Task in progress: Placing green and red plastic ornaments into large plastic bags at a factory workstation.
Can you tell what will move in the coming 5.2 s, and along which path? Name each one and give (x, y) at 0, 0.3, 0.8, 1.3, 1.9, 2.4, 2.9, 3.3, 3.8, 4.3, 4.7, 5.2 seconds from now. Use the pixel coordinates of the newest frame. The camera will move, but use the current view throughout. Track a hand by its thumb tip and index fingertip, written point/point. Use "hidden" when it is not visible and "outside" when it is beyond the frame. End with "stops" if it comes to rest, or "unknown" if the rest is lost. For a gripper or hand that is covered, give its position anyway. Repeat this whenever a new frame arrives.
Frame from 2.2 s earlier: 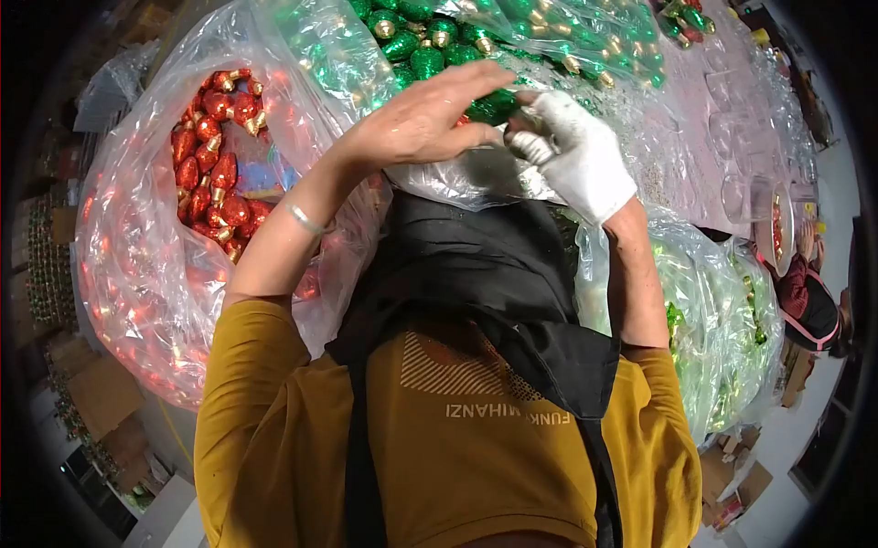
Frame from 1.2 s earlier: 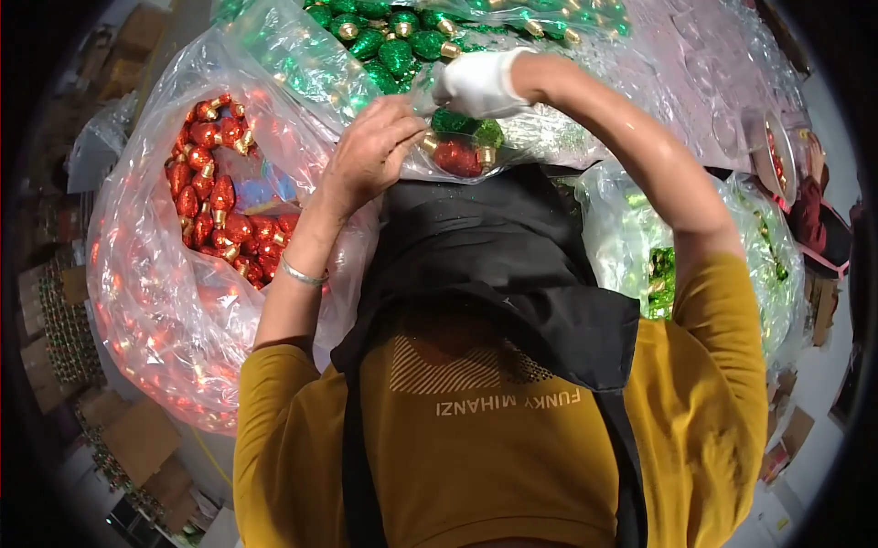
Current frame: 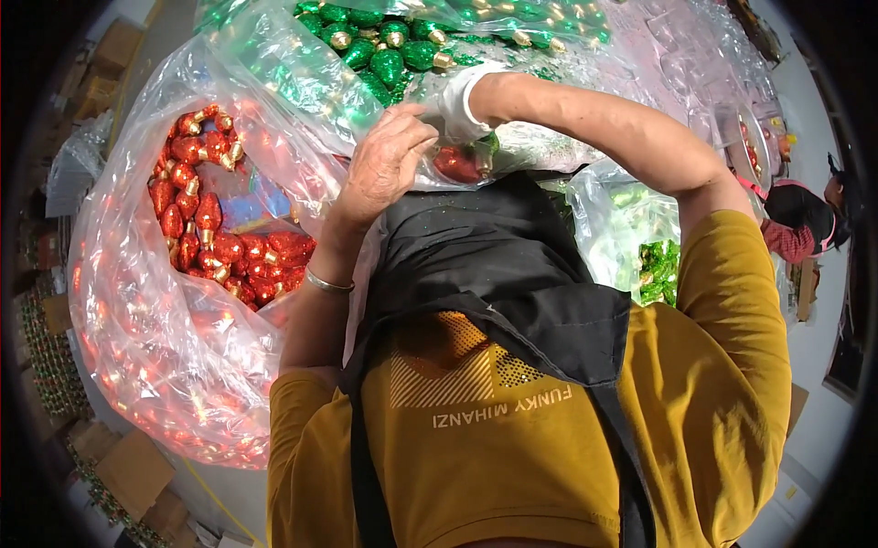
clear plastic tub: (458, 151) (461, 147) (466, 147) (488, 116) (488, 116) (488, 116) (496, 122) (505, 153) (482, 161) (469, 174) (458, 158) (457, 142)
red glitter bulb ornament: hidden hidden hidden hidden hidden hidden (471, 81) (520, 135) (484, 141) (476, 162) (468, 143) (455, 137)
left hand: (426, 140)/(432, 134) (425, 140)/(434, 133) (425, 147)/(433, 137) (434, 145)/(444, 132) (265, 148)/(249, 135) (233, 240)/(236, 222) (473, 105)/(466, 40) (508, 134)/(493, 115) (464, 129)/(462, 124) (479, 144)/(479, 135) (453, 128)/(452, 124) (435, 133)/(430, 130)
right hand: (455, 138)/(456, 130) (441, 127)/(446, 121) (434, 137)/(422, 134) (689, 257)/(686, 251) (675, 275)/(669, 269) (616, 157)/(617, 128) (526, 133)/(529, 126) (518, 184)/(524, 171) (505, 176)/(506, 163) (481, 185)/(483, 172) (491, 167)/(499, 156) (467, 60)/(466, 36)

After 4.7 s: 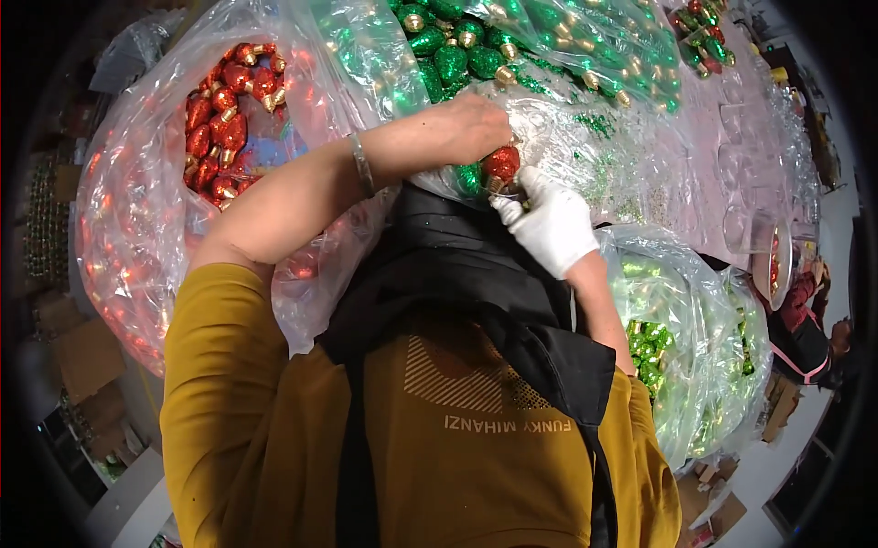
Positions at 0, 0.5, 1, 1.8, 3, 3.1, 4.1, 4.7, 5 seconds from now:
clear plastic tub: (486, 175) (490, 159) (490, 159) (488, 166) (492, 161) (487, 168) (492, 168) (493, 148) (492, 152)
red glitter bulb ornament: (501, 164) (490, 153) (480, 142) hidden hidden hidden hidden (490, 117) (490, 117)
lime glitter bulb ornament: hidden (518, 118) (514, 141) (493, 159) hidden hidden (488, 175) stops
left hand: (491, 145)/(492, 140) (472, 144)/(468, 139) (454, 144)/(463, 139) (474, 138)/(478, 132) (484, 140)/(497, 136) (481, 147)/(499, 138) (499, 149)/(519, 126) (480, 161)/(482, 150) (475, 165)/(477, 154)
right hand: (512, 197)/(524, 188) (526, 84)/(535, 60) (501, 112)/(510, 96) (518, 159)/(504, 141) (516, 153)/(496, 125) (505, 160)/(490, 138) (503, 182)/(500, 167) (608, 82)/(631, 75) (610, 91)/(630, 85)

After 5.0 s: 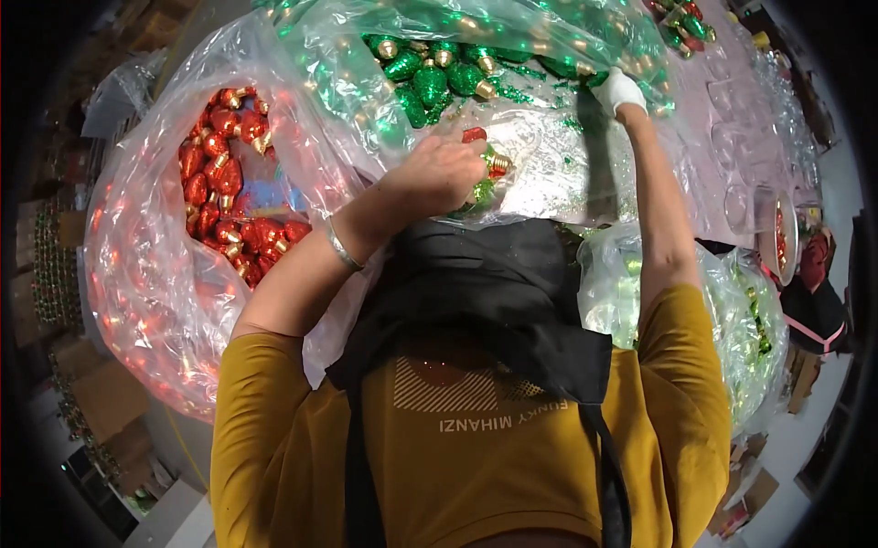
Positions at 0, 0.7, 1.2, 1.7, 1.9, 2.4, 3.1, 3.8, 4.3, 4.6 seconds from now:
clear plastic tub: (477, 171) (476, 175) (476, 178) (479, 176) (474, 182) (476, 180) (480, 191) (476, 158) stops
dark green glitter bulb ornament: (597, 79) (473, 118) (463, 112) (492, 159) (487, 157) (490, 164) (496, 184) (507, 174) stops
left hand: (463, 188)/(463, 176) (468, 192)/(463, 168) (471, 194)/(461, 172) (464, 191)/(466, 171) (459, 188)/(463, 170) (462, 186)/(465, 168) (465, 197)/(485, 168) (468, 144)/(521, 158) (253, 172)/(246, 152) (262, 257)/(261, 238)
right hand: (591, 86)/(610, 76) (504, 140)/(508, 114) (494, 134)/(488, 115) (493, 135)/(479, 131) (506, 139)/(492, 135) (498, 145)/(492, 139) (484, 163)/(480, 157) (647, 334)/(656, 330) (684, 313)/(681, 304) (567, 131)/(572, 116)

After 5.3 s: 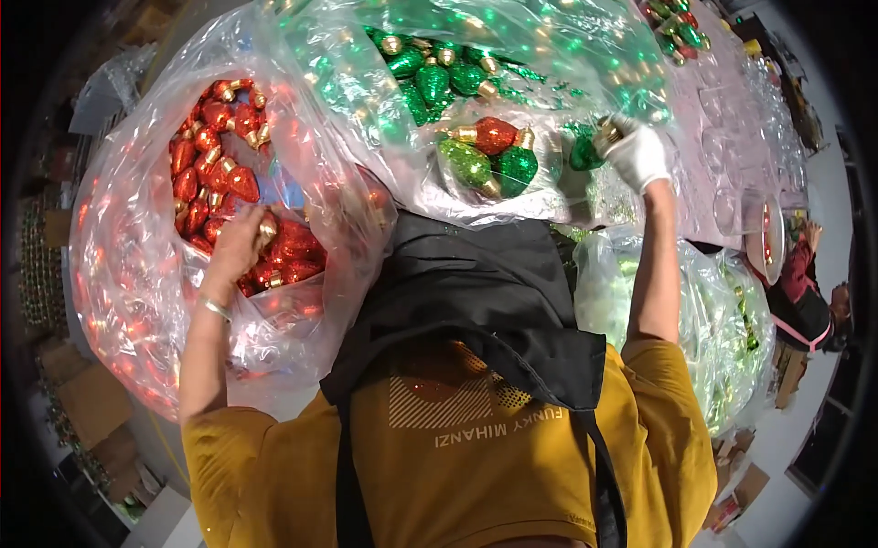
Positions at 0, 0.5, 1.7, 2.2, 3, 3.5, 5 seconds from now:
clear plastic tub: (487, 158) (487, 158) (478, 171) (498, 155) (501, 150) (488, 157) (672, 49)
red glitter bulb ornament: (261, 233) (519, 147) (488, 172) (504, 173) (514, 174) (499, 167) hidden
lime glitter bulb ornament: (606, 136) (615, 154) hidden (513, 137) hidden hidden hidden
dark green glitter bulb ornament: (584, 151) (587, 151) hidden (474, 127) (480, 122) hidden hidden
left hand: (257, 236)/(262, 206) (524, 160)/(527, 113) (475, 190)/(495, 171) (485, 189)/(497, 155) (501, 186)/(504, 155) (502, 171)/(495, 123) (299, 152)/(296, 146)
right hand: (604, 130)/(602, 124) (610, 147)/(613, 140) (486, 144)/(485, 128) (500, 83)/(497, 85) (511, 115)/(523, 95) (513, 115)/(517, 105) (691, 48)/(694, 47)

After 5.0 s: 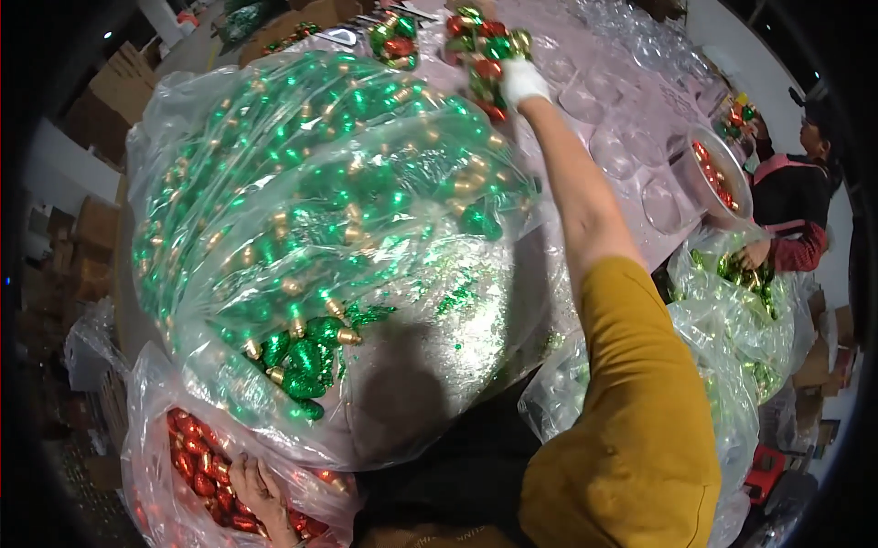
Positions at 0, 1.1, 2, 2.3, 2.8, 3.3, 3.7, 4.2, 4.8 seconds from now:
clear plastic tub: hidden (409, 411) (409, 423) (408, 427) (388, 430) (394, 424) (401, 442) (395, 444) (393, 438)
red glitter bulb ornament: hidden hidden hidden (205, 457) (263, 467) (366, 469) (372, 462) (379, 454) (375, 448)
dark green glitter bulb ornament: hidden hidden hidden hidden (274, 339) (365, 425) (407, 410) (411, 429) (411, 429)
left hand: (257, 466)/(253, 462) (220, 443)/(205, 432) (262, 415)/(250, 406) (218, 442)/(212, 437) (306, 373)/(307, 362) (373, 444)/(343, 405) (407, 428)/(398, 391) (375, 465)/(365, 453) (373, 463)/(368, 453)
right hand: (500, 73)/(503, 67) (443, 401)/(440, 395) (445, 417)/(443, 410) (442, 418)/(439, 415) (424, 433)/(422, 432) (413, 453)/(412, 444) (644, 378)/(648, 369) (631, 381)/(631, 375) (367, 423)/(360, 401)

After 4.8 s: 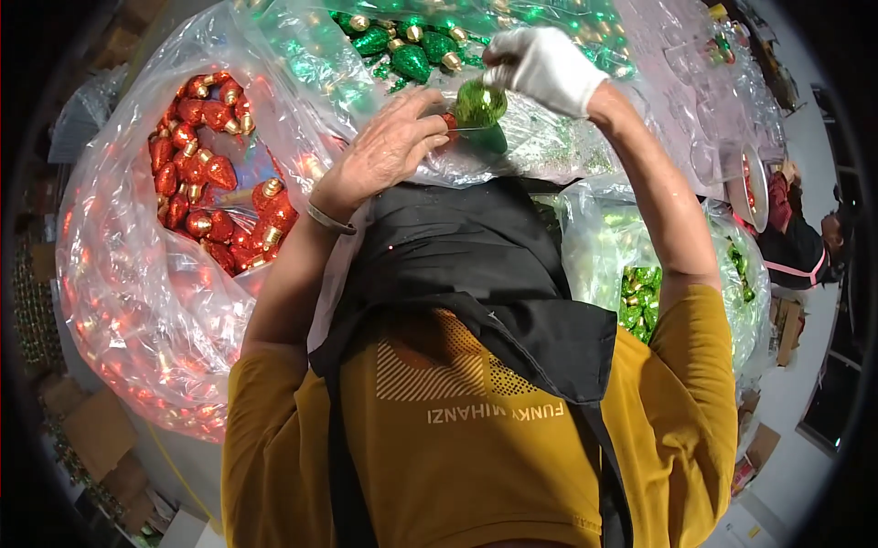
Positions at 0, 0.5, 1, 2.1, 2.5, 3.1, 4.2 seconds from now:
lime glitter bulb ornament: (479, 103) (470, 152) (462, 144) stops
left hand: (436, 141)/(436, 131) (431, 141)/(438, 126) (421, 125)/(428, 113) (422, 129)/(423, 115) (425, 128)/(426, 118) (430, 133)/(432, 122) (319, 72)/(341, 41)
right hand: (488, 73)/(489, 58) (448, 137)/(443, 126) (537, 107)/(535, 96) (444, 139)/(431, 130) (460, 117)/(454, 109) (479, 145)/(484, 140) (633, 258)/(638, 250)

